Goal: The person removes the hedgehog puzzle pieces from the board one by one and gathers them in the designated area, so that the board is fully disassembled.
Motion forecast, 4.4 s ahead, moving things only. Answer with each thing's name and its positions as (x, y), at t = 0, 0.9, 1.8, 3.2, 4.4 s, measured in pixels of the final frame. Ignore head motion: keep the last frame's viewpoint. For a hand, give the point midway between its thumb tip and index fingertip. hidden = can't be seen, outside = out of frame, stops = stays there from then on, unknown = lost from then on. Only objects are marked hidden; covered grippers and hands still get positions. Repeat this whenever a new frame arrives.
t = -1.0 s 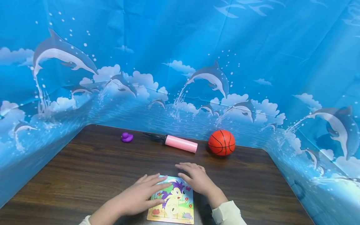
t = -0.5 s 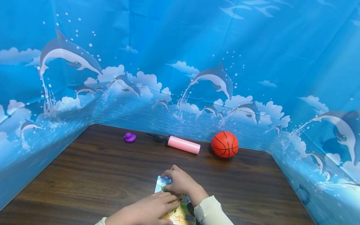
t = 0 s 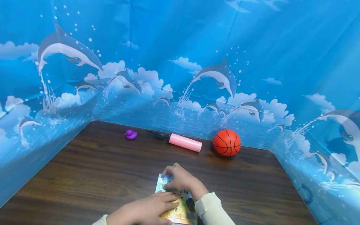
sky and green leaf corner puzzle piece: (166, 182) (199, 174) (222, 180) stops
purple spikes and leaf edge puzzle piece: (177, 185) (177, 185) (177, 185) (174, 181) (236, 185)
left hand: (172, 215) (166, 200) (156, 199) (156, 203) (156, 202)
right hand: (159, 184) (197, 168) (184, 176) (168, 177) (231, 177)

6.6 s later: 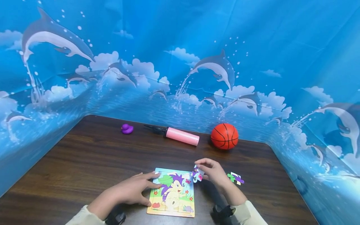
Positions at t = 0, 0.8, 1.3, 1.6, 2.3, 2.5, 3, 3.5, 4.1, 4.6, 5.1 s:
pink butterfly corner puzzle piece: (197, 175) (257, 184) stops
red flower and purple spikes puzzle piece: (160, 191) (160, 191) (160, 191) (160, 191) (160, 191) (160, 191) (161, 188) (159, 191) (191, 187) (217, 190) (218, 191)
left hand: (154, 197) (154, 198) (154, 197) (153, 197) (154, 191) (156, 188) stops
right hand: (192, 164) (252, 175) (236, 168) (191, 173) (154, 191) (154, 192) (153, 192) (154, 185) (185, 178) (212, 183) (214, 177)

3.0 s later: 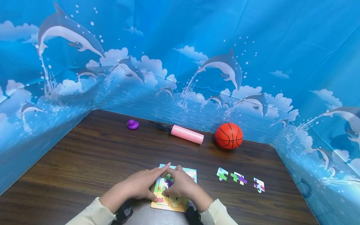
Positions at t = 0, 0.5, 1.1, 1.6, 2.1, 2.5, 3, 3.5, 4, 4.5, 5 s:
red flower and purple spikes puzzle piece: (165, 184) (164, 186) (196, 184) (221, 188) stops
cream hedgehog body puzzle piece: (176, 187) (176, 187) (176, 187) (176, 187) (176, 187) (176, 187) (176, 187) (177, 185) (177, 183) (181, 183) (206, 185)
right hand: (157, 187) (159, 180) (189, 175) (215, 181) (218, 176) (183, 183) (173, 184) (173, 184) (172, 184) (175, 174) (202, 173)

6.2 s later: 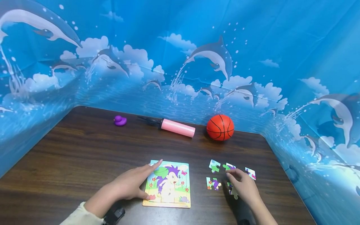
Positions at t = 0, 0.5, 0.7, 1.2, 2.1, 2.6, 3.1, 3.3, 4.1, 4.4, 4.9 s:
red flower and hedgehog paw puzzle piece: (180, 184) (180, 184) (180, 184) (179, 182) (201, 182) (253, 193) stops
left hand: (154, 181) (155, 192) (153, 196) (153, 196) (154, 194) (151, 185) (152, 185) (151, 185) (151, 186) stops
right hand: (221, 174) (173, 183) (172, 185) (172, 185) (195, 173) (245, 184) (250, 181) (244, 174) (151, 193) (152, 194) (153, 185)

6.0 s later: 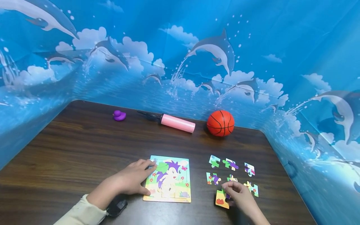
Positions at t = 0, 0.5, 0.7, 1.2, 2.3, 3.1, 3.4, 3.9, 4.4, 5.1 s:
red apples corner puzzle piece: (222, 199) (210, 197) stops
yellow hedgehog feet puzzle piece: (168, 191) (168, 191) (168, 191) (168, 191) (168, 191) (206, 197) (236, 200) stops
right hand: (218, 186) (209, 187) (210, 184) (178, 183) (160, 187) (198, 186) (229, 191) (229, 193) (224, 186) (175, 186)

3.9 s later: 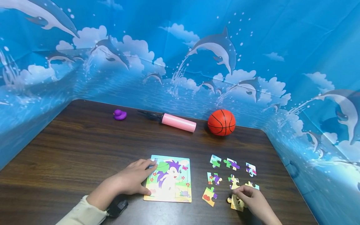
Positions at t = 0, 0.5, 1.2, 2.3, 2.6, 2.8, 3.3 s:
green and yellow snail corner puzzle piece: (182, 191) (182, 191) (182, 191) (182, 191) (186, 197) (203, 197) (255, 202)
right hand: (230, 193) (225, 186) (176, 186) (176, 186) (184, 185) (199, 186) (251, 191)

